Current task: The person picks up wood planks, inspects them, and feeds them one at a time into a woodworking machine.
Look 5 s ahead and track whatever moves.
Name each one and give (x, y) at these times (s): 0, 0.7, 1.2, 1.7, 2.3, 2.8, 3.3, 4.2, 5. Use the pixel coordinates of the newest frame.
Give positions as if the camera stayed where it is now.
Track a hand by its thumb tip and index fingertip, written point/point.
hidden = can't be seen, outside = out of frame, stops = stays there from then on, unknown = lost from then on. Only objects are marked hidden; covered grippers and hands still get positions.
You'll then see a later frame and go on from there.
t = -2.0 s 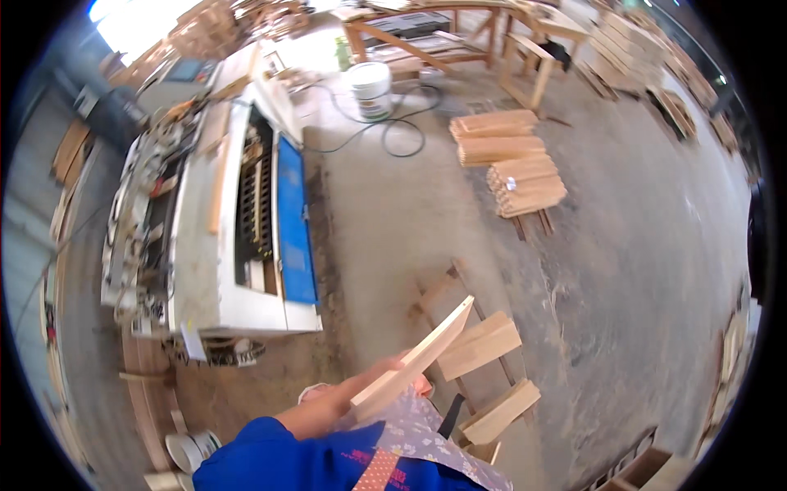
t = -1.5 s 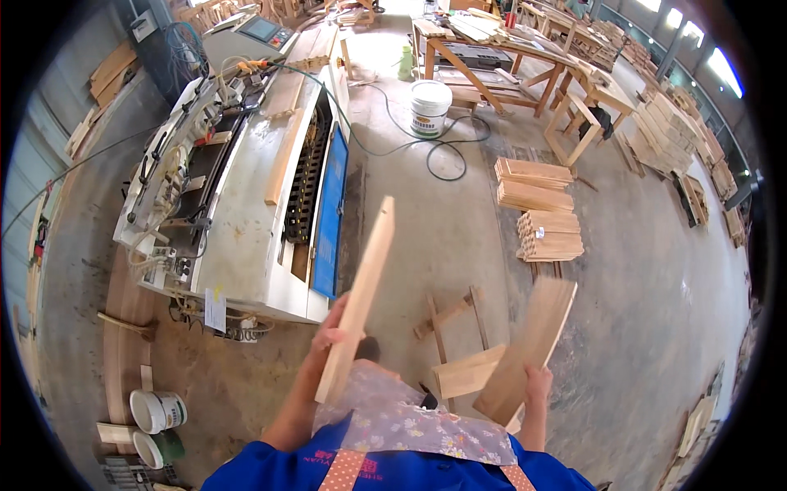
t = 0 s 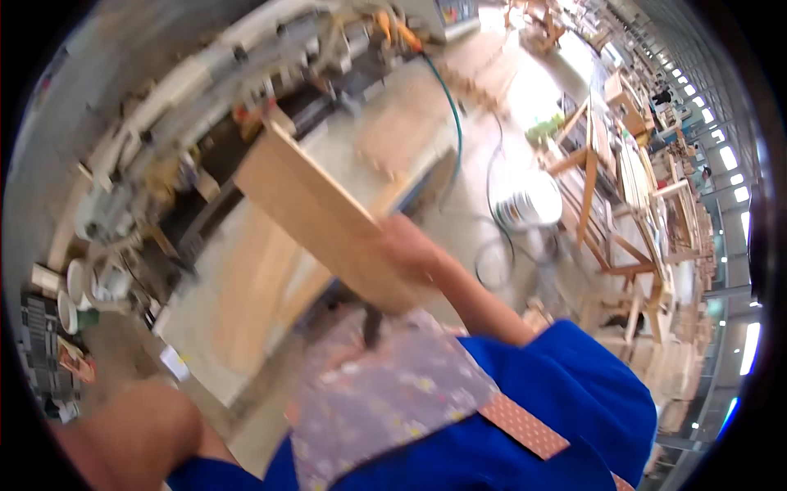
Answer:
wide brown wood plank: (330, 218) (323, 165) (271, 194) (230, 205) (223, 222) (215, 202) (210, 172) (251, 120) (200, 170)
right hand: (372, 256)/(363, 246) (385, 184)/(384, 181) (322, 189)/(319, 182) (310, 201)/(272, 192) (310, 201)/(294, 146) (297, 174)/(292, 181) (281, 168)/(275, 180) (288, 156)/(281, 187) (295, 211)/(280, 248)

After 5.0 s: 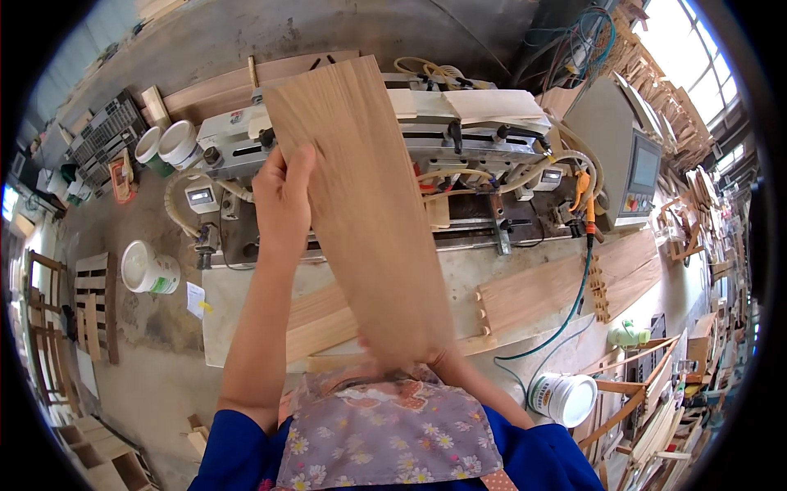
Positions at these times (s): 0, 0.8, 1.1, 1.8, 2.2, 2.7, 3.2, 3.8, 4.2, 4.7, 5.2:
wide brown wood plank: (363, 215) (340, 248) (341, 248) (338, 250) (329, 251) (320, 251) (351, 238) (353, 245) (354, 250) (358, 254) (362, 254)
left hand: (306, 143)/(320, 151) (276, 172)/(299, 175) (276, 170)/(302, 175) (267, 180)/(291, 178) (257, 186)/(283, 183) (258, 186)/(290, 174) (288, 203)/(321, 192) (293, 205)/(320, 195) (340, 265)/(333, 211) (307, 233)/(322, 205) (295, 225)/(320, 198)
right hand: (409, 313)/(370, 325) (408, 312)/(376, 318) (402, 301)/(368, 301) (399, 288)/(371, 292) (385, 306)/(364, 307) (349, 325)/(334, 333) (389, 288)/(391, 282) (389, 298)/(394, 293) (394, 300)/(397, 289) (411, 285)/(394, 273) (430, 276)/(394, 271)

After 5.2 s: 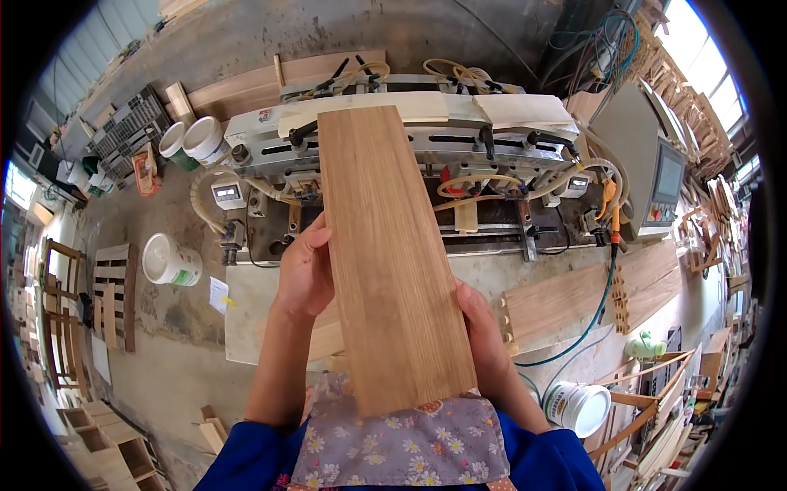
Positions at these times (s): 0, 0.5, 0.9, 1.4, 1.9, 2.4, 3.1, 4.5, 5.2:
wide brown wood plank: (393, 258) (377, 227) (384, 222) (385, 240) (419, 324) (409, 308) (394, 287) (493, 236) (440, 202)
left hand: (327, 227)/(352, 200) (345, 241)/(354, 208) (349, 251)/(352, 211) (340, 244)/(343, 207) (370, 337)/(372, 315) (353, 332)/(344, 299) (418, 346)/(411, 312) (421, 306)/(412, 289) (416, 285)/(417, 257)
right hand: (461, 283)/(425, 276) (406, 321)/(435, 265) (410, 309)/(430, 280) (457, 309)/(441, 290) (495, 320)/(479, 310) (475, 334)/(477, 295) (446, 284)/(448, 293) (468, 298)/(457, 304) (474, 231)/(461, 234)

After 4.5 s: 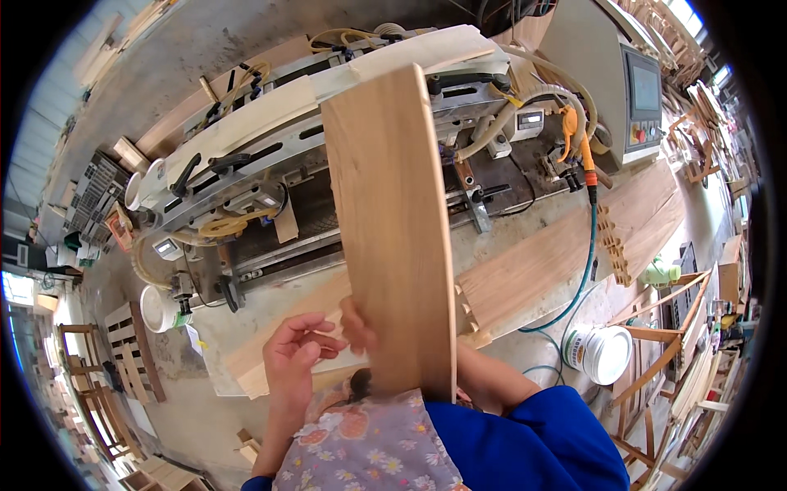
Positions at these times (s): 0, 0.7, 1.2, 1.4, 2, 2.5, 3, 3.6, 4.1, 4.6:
wide brown wood plank: (396, 233) (321, 211) (322, 230) (321, 224) (324, 226) (327, 270) (333, 290) (316, 337) (331, 322) (409, 293)
left hand: (317, 342)/(319, 317) (316, 315)/(316, 280) (307, 325)/(312, 285) (307, 326)/(314, 288) (311, 330)/(317, 292) (294, 352)/(305, 304) (335, 418)/(332, 362) (329, 462)/(349, 441) (320, 458)/(335, 453) (355, 363)/(368, 362)
right hand: (372, 321)/(368, 325) (373, 232)/(361, 239) (367, 249)/(360, 237) (367, 252)/(358, 237) (367, 258)/(358, 238) (369, 258)/(352, 249) (358, 306)/(323, 284) (327, 386)/(295, 345) (360, 352)/(296, 344) (434, 331)/(353, 334)

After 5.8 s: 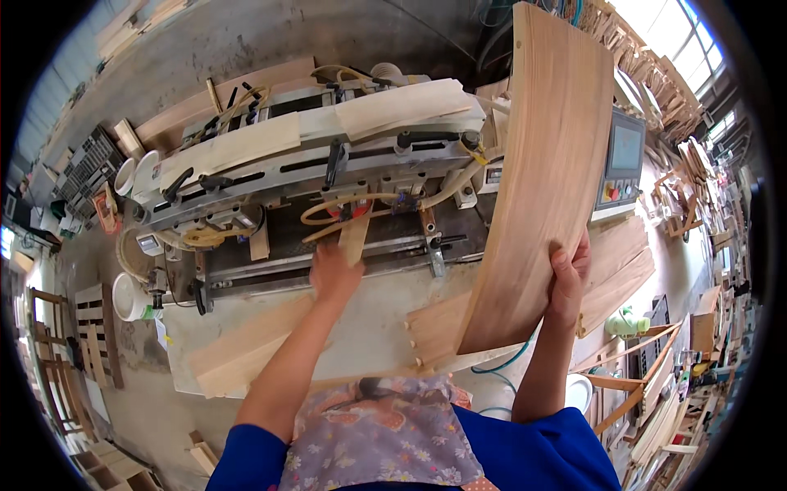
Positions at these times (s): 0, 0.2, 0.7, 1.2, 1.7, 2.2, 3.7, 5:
wide brown wood plank: (545, 184) (554, 139) outside (358, 33) (387, 54) (387, 54) (387, 58) (387, 50)
small narrow wood strip: (355, 233) (366, 269) (378, 294) stops
thin pale wood sheet: (401, 107) (401, 107) (401, 107) (401, 107) (401, 107) (401, 107) (328, 75) (341, 94)
left hand: (358, 267)/(335, 250) (349, 315)/(332, 302) outside (356, 37)/(346, 37) (383, 68)/(376, 69) (382, 69)/(375, 71) (334, 73)/(340, 62) (360, 86)/(345, 86)
right hand: (561, 251)/(559, 211) (575, 206)/(567, 174) outside (385, 70)/(385, 67) (417, 84)/(415, 84) (405, 77)/(408, 73) (404, 82)/(407, 83) (541, 213)/(544, 223)

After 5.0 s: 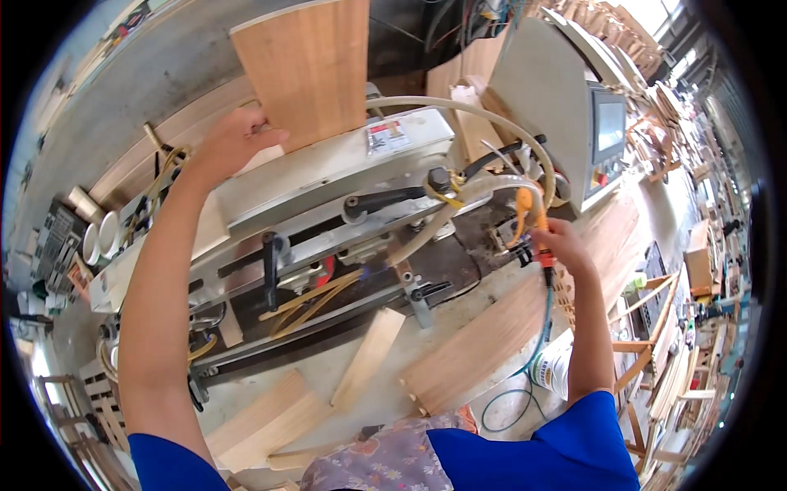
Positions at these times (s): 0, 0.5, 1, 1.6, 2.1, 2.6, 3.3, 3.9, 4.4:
wide brown wood plank: (310, 74) (313, 74) (273, 57) (241, 42) (275, 40) (280, 32) (312, 80) (319, 79) (320, 81)
thin pale wood sheet: (261, 157) (260, 159) (222, 150) (194, 147) (219, 141) (214, 130) (256, 162) (259, 153) (269, 140)
orange air blow gun: (526, 209) (551, 239) (564, 298) (383, 101) (556, 120) (521, 196) hidden hidden hidden
left hand: (284, 133)/(268, 135) (286, 138)/(271, 138) (238, 110)/(236, 104) (204, 91)/(209, 81) (232, 92)/(225, 88) (226, 70)/(218, 78) (273, 147)/(267, 136) (278, 143)/(261, 142) (291, 148)/(271, 146)
right hand: (532, 229)/(536, 239) (582, 255)/(536, 256) (567, 324)/(564, 323) (413, 125)/(444, 124) (552, 143)/(560, 156) (464, 85)/(479, 45) (328, 121)/(314, 90) (332, 119)/(321, 88) (332, 121)/(321, 89)

